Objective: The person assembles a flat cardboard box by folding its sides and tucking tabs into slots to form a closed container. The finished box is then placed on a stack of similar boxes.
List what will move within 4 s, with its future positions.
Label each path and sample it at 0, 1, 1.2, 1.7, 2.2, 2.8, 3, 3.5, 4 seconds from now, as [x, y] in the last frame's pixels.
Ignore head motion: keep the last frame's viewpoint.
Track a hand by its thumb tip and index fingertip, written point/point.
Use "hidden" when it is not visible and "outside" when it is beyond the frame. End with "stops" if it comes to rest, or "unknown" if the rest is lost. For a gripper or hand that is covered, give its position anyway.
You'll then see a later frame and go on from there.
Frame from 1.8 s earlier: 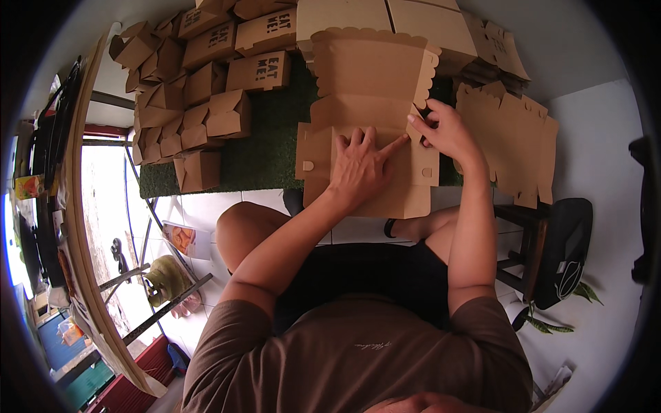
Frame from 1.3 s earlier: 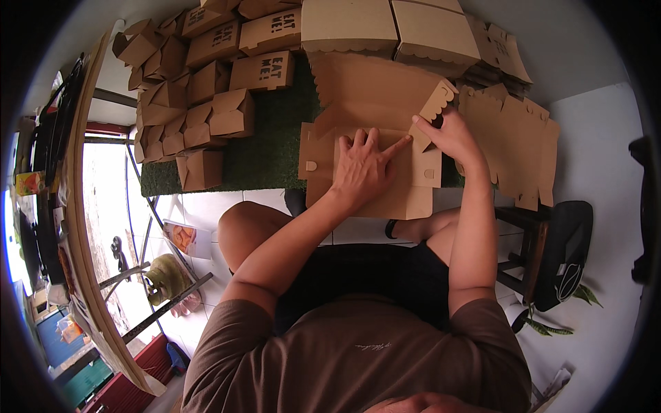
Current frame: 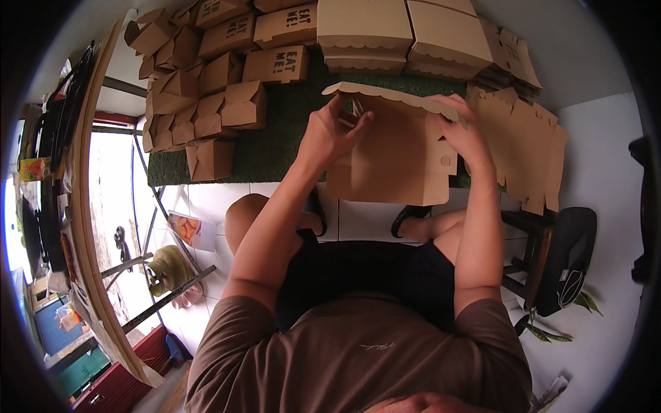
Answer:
brown cardboard box blank with scalloped lid: [390, 139] [394, 146] [398, 146] [398, 146] [407, 147] [416, 151] [417, 151] [421, 138] [423, 139]
left hand: [372, 116]/[353, 109] [352, 123]/[351, 115] [355, 126]/[352, 118] [332, 118]/[322, 115] [352, 122]/[349, 125] [365, 121]/[364, 131] [364, 122]/[364, 131] [371, 124]/[368, 132] [366, 125]/[362, 128]
right hand: [435, 114]/[427, 98] [359, 118]/[367, 119] [356, 116]/[360, 107] [363, 111]/[365, 110] [371, 114]/[371, 113] [376, 122]/[373, 119] [377, 123]/[373, 119] stops

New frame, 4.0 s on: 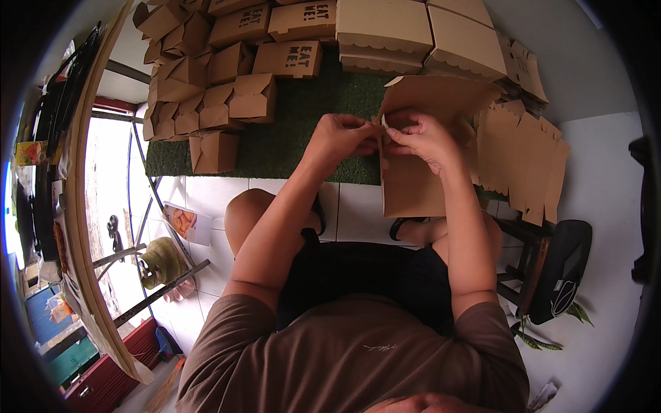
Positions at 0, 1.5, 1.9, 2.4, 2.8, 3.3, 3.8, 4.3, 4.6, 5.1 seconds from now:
brown cardboard box blank with scalloped lid: [432, 145] [432, 145] [426, 143] [423, 147] [421, 135] [411, 121] [409, 134] [402, 133] [402, 132] [396, 131]
left hand: [377, 127]/[372, 130] [384, 130]/[370, 132] [375, 133]/[362, 130] [372, 133]/[360, 120] [370, 131]/[359, 116] [365, 120]/[341, 94] [361, 111]/[334, 79] [354, 109]/[328, 78] [355, 110]/[331, 78] [340, 111]/[322, 75]
right hand: [387, 130]/[387, 119] [386, 130]/[382, 119] [387, 136]/[379, 122] [383, 135]/[373, 126] [382, 122]/[376, 122] [385, 109]/[382, 98] [367, 132]/[367, 118] [341, 182]/[353, 135] [343, 170]/[354, 139] [438, 102]/[461, 90]

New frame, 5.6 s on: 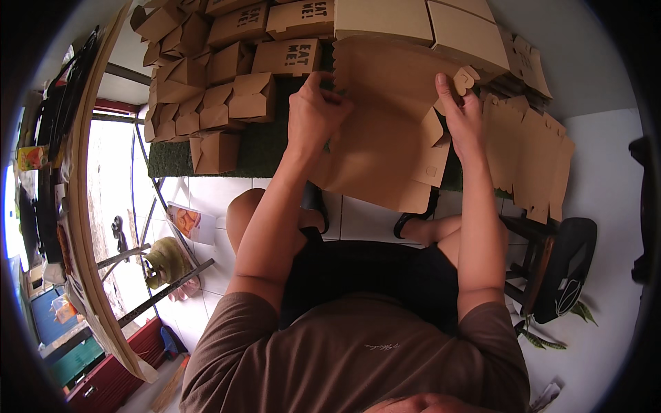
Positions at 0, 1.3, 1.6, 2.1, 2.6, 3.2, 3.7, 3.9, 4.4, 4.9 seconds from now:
brown cardboard box blank with scalloped lid: [388, 122] [393, 122] [397, 129] [394, 132] [398, 131] [397, 139] [390, 146] [390, 145] [388, 142] [382, 143]
left hand: [348, 103]/[327, 76] [376, 94]/[360, 100] [378, 100]/[367, 101] [375, 95]/[366, 98] [381, 98]/[349, 81] [396, 138]/[380, 125] [393, 119]/[378, 133] [395, 121]/[376, 132] [393, 128]/[373, 132] [372, 125]/[371, 134]
right hand: [436, 77]/[431, 85] [430, 89]/[421, 88] [430, 101]/[424, 98] [430, 101]/[427, 102] [448, 93]/[444, 86] [450, 108]/[440, 105] [440, 116]/[433, 115] [448, 113]/[440, 104] [400, 89]/[412, 92] [409, 84]/[405, 97]

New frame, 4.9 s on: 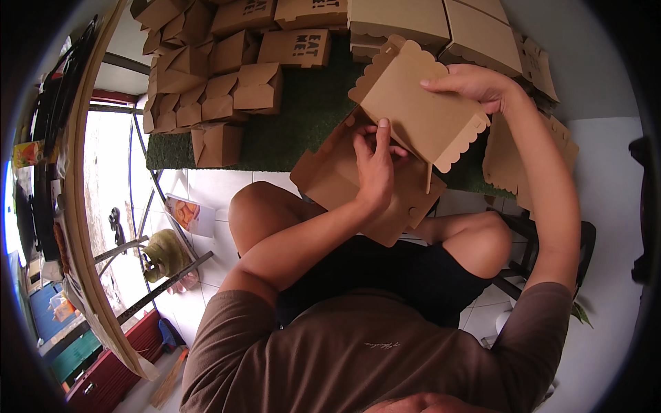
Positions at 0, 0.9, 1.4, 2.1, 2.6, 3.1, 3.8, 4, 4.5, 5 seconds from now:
brown cardboard box blank with scalloped lid: [391, 139] [386, 150] [382, 151] [381, 155] [380, 155] [378, 156] [379, 156] [382, 156] [403, 154] [404, 152]
left hand: [381, 121]/[379, 130] [400, 123]/[388, 134] [398, 126]/[387, 135] [380, 110]/[390, 131] [380, 113]/[391, 131] [378, 115]/[389, 130] [381, 115]/[390, 133] [391, 114]/[396, 135] [339, 121]/[321, 106] [319, 136]/[325, 123]
right hand: [422, 82]/[416, 94] [411, 110]/[419, 67] [416, 157]/[408, 126] [419, 157]/[407, 128] [414, 154]/[406, 131] [408, 161]/[400, 139] [411, 153]/[403, 133] [416, 153]/[409, 132] [431, 139]/[438, 119] [362, 140]/[352, 118]

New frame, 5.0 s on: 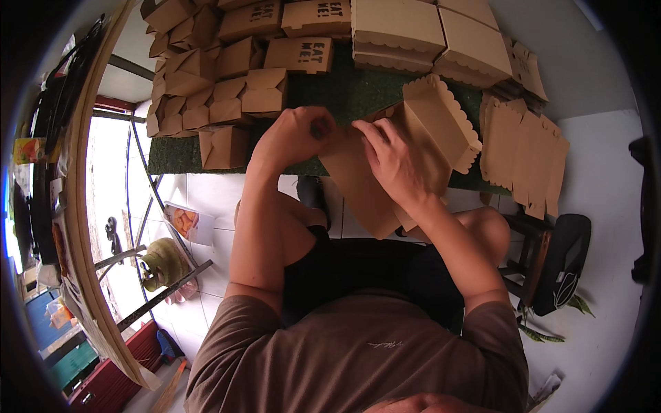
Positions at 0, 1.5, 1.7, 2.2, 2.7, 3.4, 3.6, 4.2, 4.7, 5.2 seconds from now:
brown cardboard box blank with scalloped lid: [406, 153] [418, 168] [417, 170] [402, 166] [396, 176] [389, 181] [388, 181] [372, 161] [369, 171] [371, 163]
left hand: [324, 139]/[330, 127] [367, 126]/[367, 115] [367, 129]/[364, 118] [361, 96]/[366, 130] [350, 104]/[357, 118] [385, 106]/[388, 118] [386, 108]/[388, 119] [402, 105]/[390, 103] [394, 126]/[389, 119] [398, 126]/[392, 129]
right hand: [366, 142]/[356, 121] [377, 118]/[367, 109] [379, 116]/[369, 107] [387, 96]/[384, 90] [392, 110]/[388, 102] [395, 121]/[389, 109] [399, 120]/[395, 110] [403, 111]/[403, 103] [406, 124]/[405, 115] [406, 126]/[407, 115]

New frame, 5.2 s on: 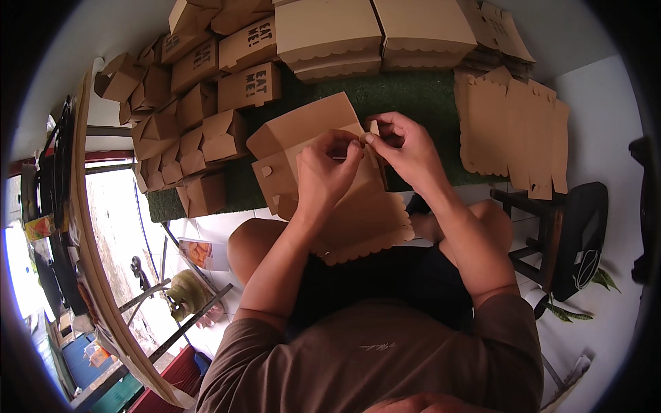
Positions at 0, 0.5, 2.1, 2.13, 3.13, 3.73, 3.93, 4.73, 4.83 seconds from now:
brown cardboard box blank with scalloped lid: [339, 183] [337, 187] [340, 195] stops
left hand: [357, 139]/[354, 141] [348, 101]/[343, 114] [358, 151]/[351, 147] stops
right hand: [368, 135]/[369, 121] [366, 142]/[367, 123] [372, 150]/[373, 122] [372, 150]/[373, 122] [373, 151]/[377, 118] [372, 150]/[378, 118] [372, 151]/[376, 117] [371, 146]/[371, 119] [371, 146]/[371, 119]

